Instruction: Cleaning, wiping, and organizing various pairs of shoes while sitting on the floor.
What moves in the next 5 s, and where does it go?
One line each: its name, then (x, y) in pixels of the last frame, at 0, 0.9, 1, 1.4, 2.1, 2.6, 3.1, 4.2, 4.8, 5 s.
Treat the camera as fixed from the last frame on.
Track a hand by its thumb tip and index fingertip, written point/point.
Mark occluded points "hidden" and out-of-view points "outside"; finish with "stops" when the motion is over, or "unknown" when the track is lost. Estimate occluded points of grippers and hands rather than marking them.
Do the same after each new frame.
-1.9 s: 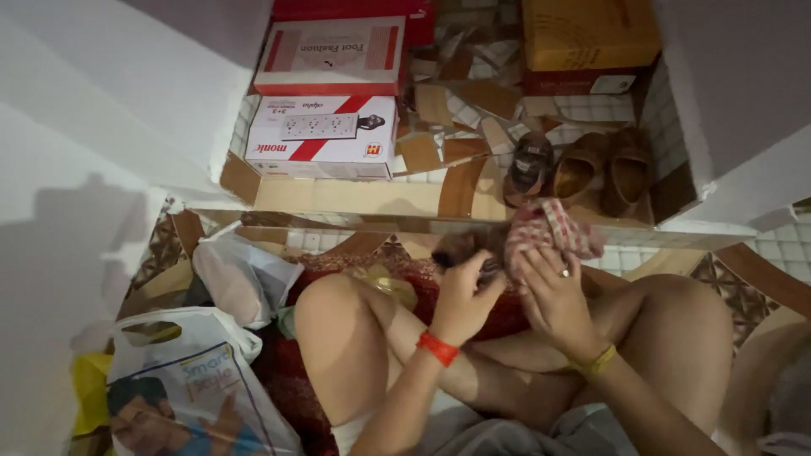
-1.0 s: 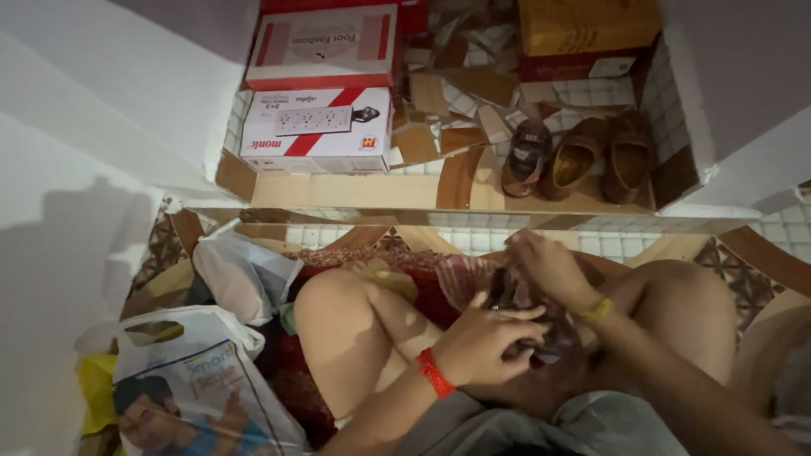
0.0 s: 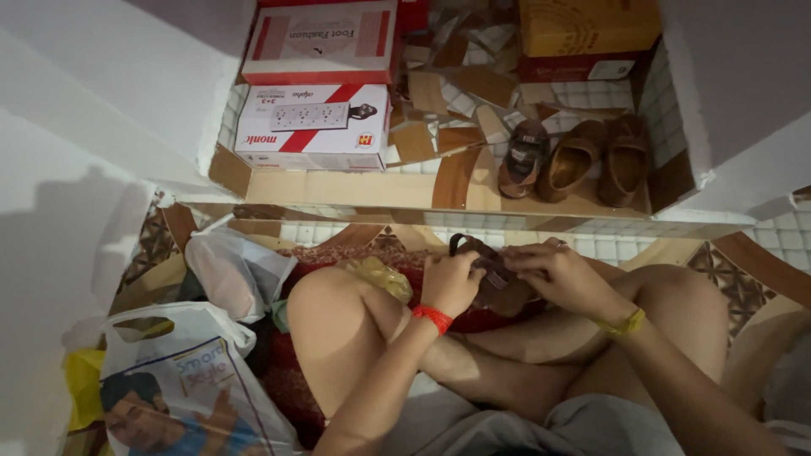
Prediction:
dark brown strap sandal: (492, 276) (464, 192) (468, 185) (463, 195) (459, 142) (470, 149) (492, 157) (483, 161) (496, 155) (496, 151)
tan brown loafer: (570, 161) (570, 161) (570, 161) (570, 161) (570, 161) (570, 161) (570, 161) (570, 161) (567, 183) (567, 182)
tan brown loafer: (623, 161) (623, 161) (623, 161) (623, 161) (623, 161) (623, 161) (623, 161) (623, 161) (615, 180) (614, 182)
red checked cloth: (539, 260) (498, 275) (497, 271) (506, 244) (494, 268) (503, 271) (505, 274) (499, 262) (518, 273) (518, 273)
left hand: (484, 270)/(481, 261) (432, 191)/(454, 185) (433, 190)/(457, 183) (432, 201)/(454, 195) (476, 159)/(461, 158) (479, 175)/(482, 170) (514, 201)/(521, 175) (368, 211)/(365, 199) (504, 212)/(509, 178) (513, 195)/(512, 165)
right hand: (524, 278)/(508, 263) (488, 300)/(480, 273) (524, 276)/(526, 246) (490, 291)/(470, 260) (522, 284)/(514, 266) (525, 280)/(518, 267) (523, 282)/(514, 269) (510, 287)/(512, 263) (545, 226)/(571, 201) (540, 225)/(567, 210)

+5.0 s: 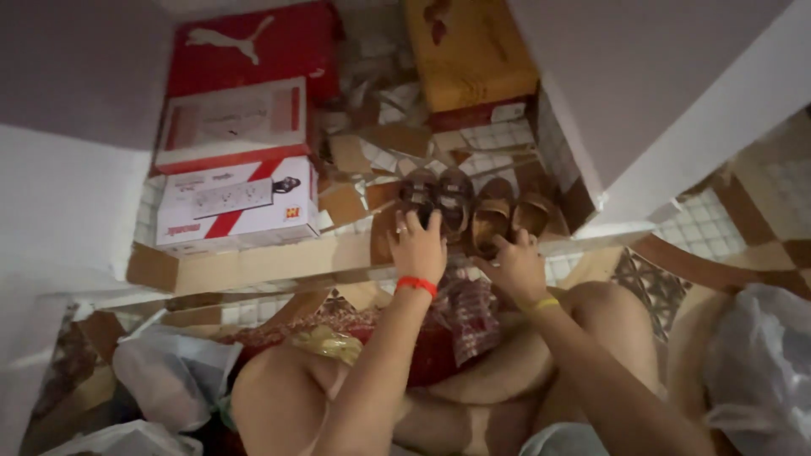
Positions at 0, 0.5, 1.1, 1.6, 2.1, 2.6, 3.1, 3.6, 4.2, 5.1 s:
dark brown strap sandal: (418, 199) (413, 197) (416, 164) (415, 159) (413, 160) (420, 162) (423, 180) stops
dark brown strap sandal: (454, 200) (445, 195) (452, 163) (452, 158) (451, 152) (457, 154) (458, 175) stops
tan brown loafer: (492, 215) (492, 195) (491, 155) (493, 164) stops
tan brown loafer: (532, 209) (529, 179) (528, 143) (528, 159) stops
red checked cloth: (468, 314) (468, 314) (468, 314) (468, 314) (468, 314) (468, 314) (435, 302) (463, 309) (463, 323) (504, 331)
white plastic bag: (760, 367) (760, 367) (760, 367) (760, 367) (760, 367) (760, 367) (760, 367) (760, 367) (760, 367) outside
left hand: (442, 238)/(436, 210) (459, 235)/(447, 226) (454, 189)/(448, 178) (463, 187)/(445, 157) (425, 193)/(414, 175) (426, 195)/(421, 177) (408, 307)/(404, 290) (403, 313)/(392, 308) (529, 308)/(507, 272) (519, 309)/(515, 296)
right hand: (474, 262)/(496, 243) (497, 237)/(512, 212) (494, 190)/(509, 168) (470, 232)/(471, 214) (445, 218)/(453, 188) (452, 223)/(458, 213) (453, 327)/(456, 293) (484, 301)/(488, 288) (508, 304)/(487, 306) (750, 410)/outside

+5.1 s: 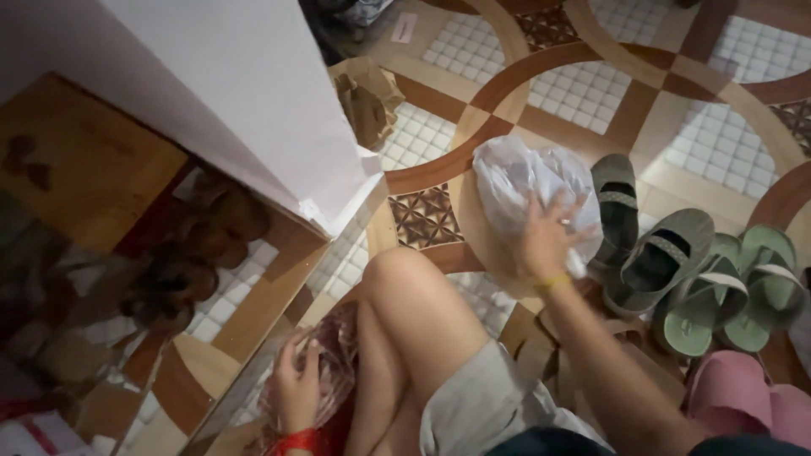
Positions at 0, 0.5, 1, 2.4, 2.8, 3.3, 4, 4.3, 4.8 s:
red checked cloth: (323, 367) (336, 362) (226, 437) outside stops
white plastic bag: (532, 196) (501, 192) hidden outside outside outside outside outside outside
left hand: (313, 343)/(308, 330) (333, 410)/(319, 377) outside/(184, 455) (266, 453)/(248, 451) (284, 438)/(266, 432) (293, 437)/(282, 439) (298, 428)/(291, 423) (302, 427)/(294, 425) (315, 413)/(309, 417)
right hand: (506, 245)/(529, 191) (533, 179)/(546, 165) unknown

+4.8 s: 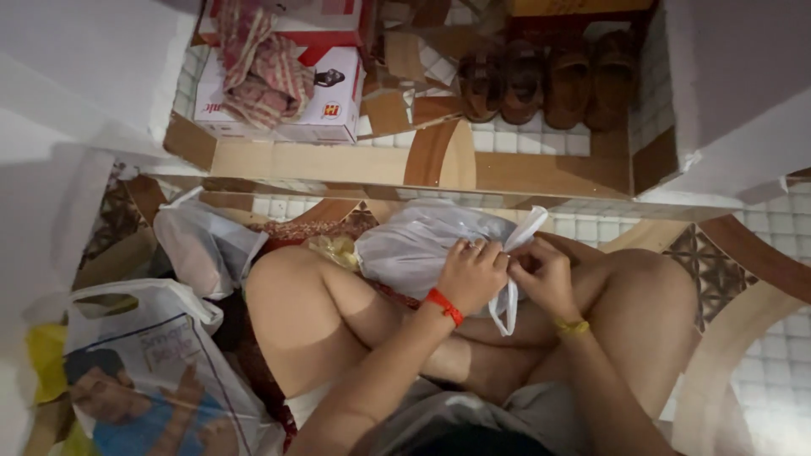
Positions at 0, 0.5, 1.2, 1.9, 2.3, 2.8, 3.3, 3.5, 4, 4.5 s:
white plastic bag: (433, 251) (432, 258) (433, 254) (436, 254) (465, 253) (465, 248) (458, 261) (458, 263) (462, 258) (471, 250)
left hand: (502, 268)/(496, 264) (504, 274)/(497, 267) (507, 292)/(485, 289) (476, 255)/(473, 237) (412, 228)/(412, 222) (481, 287)/(490, 257) (471, 303)/(463, 295) (489, 301)/(485, 295) (449, 275)/(456, 237) (458, 280)/(474, 238)
right hand: (511, 262)/(514, 254) (510, 264)/(509, 261) (509, 259)/(507, 259) (508, 265)/(512, 250) (543, 247)/(547, 241) (579, 236)/(585, 229) (589, 274)/(598, 267) (536, 299)/(530, 287) (543, 255)/(549, 237) (504, 289)/(498, 264)

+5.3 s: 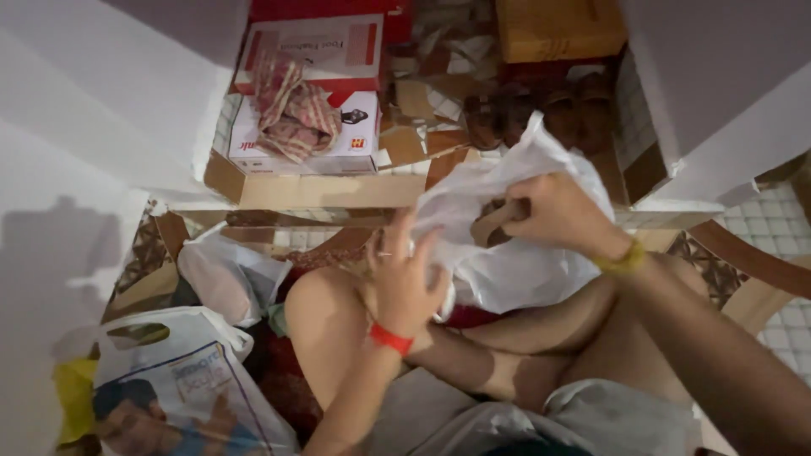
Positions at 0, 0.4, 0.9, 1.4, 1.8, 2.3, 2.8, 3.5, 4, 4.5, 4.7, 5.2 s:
white plastic bag: (513, 234) (487, 262) (498, 264) (488, 238) (411, 145) (319, 143) (320, 144) (310, 142) (336, 142) (418, 205) (441, 205) (447, 219)
beige wedge sandal: (497, 222) (508, 249) (460, 240) (451, 228) (470, 294) (471, 270) (477, 248) (471, 226) (452, 245) stops
beige wedge sandal: hidden hidden (516, 277) (491, 277) (554, 327) (547, 308) (542, 294) (495, 275) (470, 289) stops
left hand: (442, 268)/(439, 227) (516, 351)/(527, 332) (555, 354)/(543, 331) (555, 383)/(568, 373) (424, 228)/(426, 212) (336, 199)/(343, 191) (340, 204)/(346, 195) (339, 209)/(343, 184) (375, 207)/(357, 191) (450, 225)/(447, 203) (435, 186)/(411, 153) (442, 214)/(441, 208)
right hand: (509, 228)/(516, 215) (515, 217)/(527, 207) (504, 200)/(498, 209) (524, 206)/(502, 201) (581, 252)/(547, 258) (574, 249)/(548, 255) (566, 223)/(537, 230) (498, 206)/(481, 223) (451, 221)/(440, 229) (451, 251)/(454, 195) (477, 207)/(465, 193) (450, 242)/(476, 162)

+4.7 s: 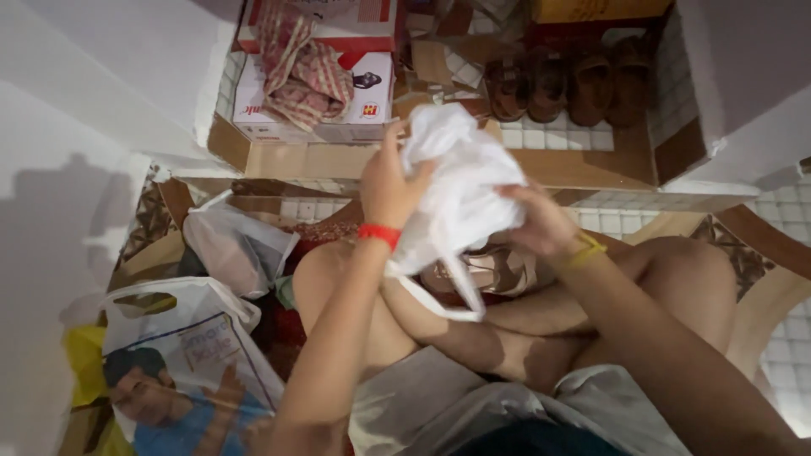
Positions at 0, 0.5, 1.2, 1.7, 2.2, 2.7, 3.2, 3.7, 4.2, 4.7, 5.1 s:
mint green cloth: (285, 293) (285, 293) (285, 293) (285, 293) (291, 278) (296, 265) (300, 255) (463, 197) (538, 214) (560, 237) (510, 267)
left hand: (448, 169)/(422, 131) (454, 198)/(453, 190) (425, 187)/(430, 183) (375, 228)/(368, 217) (331, 166)/(327, 162) (314, 249)/(317, 243) (289, 249)/(283, 249) (461, 189)/(449, 172) (485, 194)/(468, 182) (440, 266)/(451, 263) (455, 252)/(456, 251)
right hand: (493, 194)/(479, 177) (461, 233)/(494, 146) (602, 218)/(620, 188) (661, 226)/(685, 209) (555, 255)/(544, 240) (522, 237)/(518, 223) (502, 227)/(495, 218) (477, 215)/(470, 182) (584, 206)/(584, 190) (549, 272)/(553, 268) (481, 329)/(469, 310)

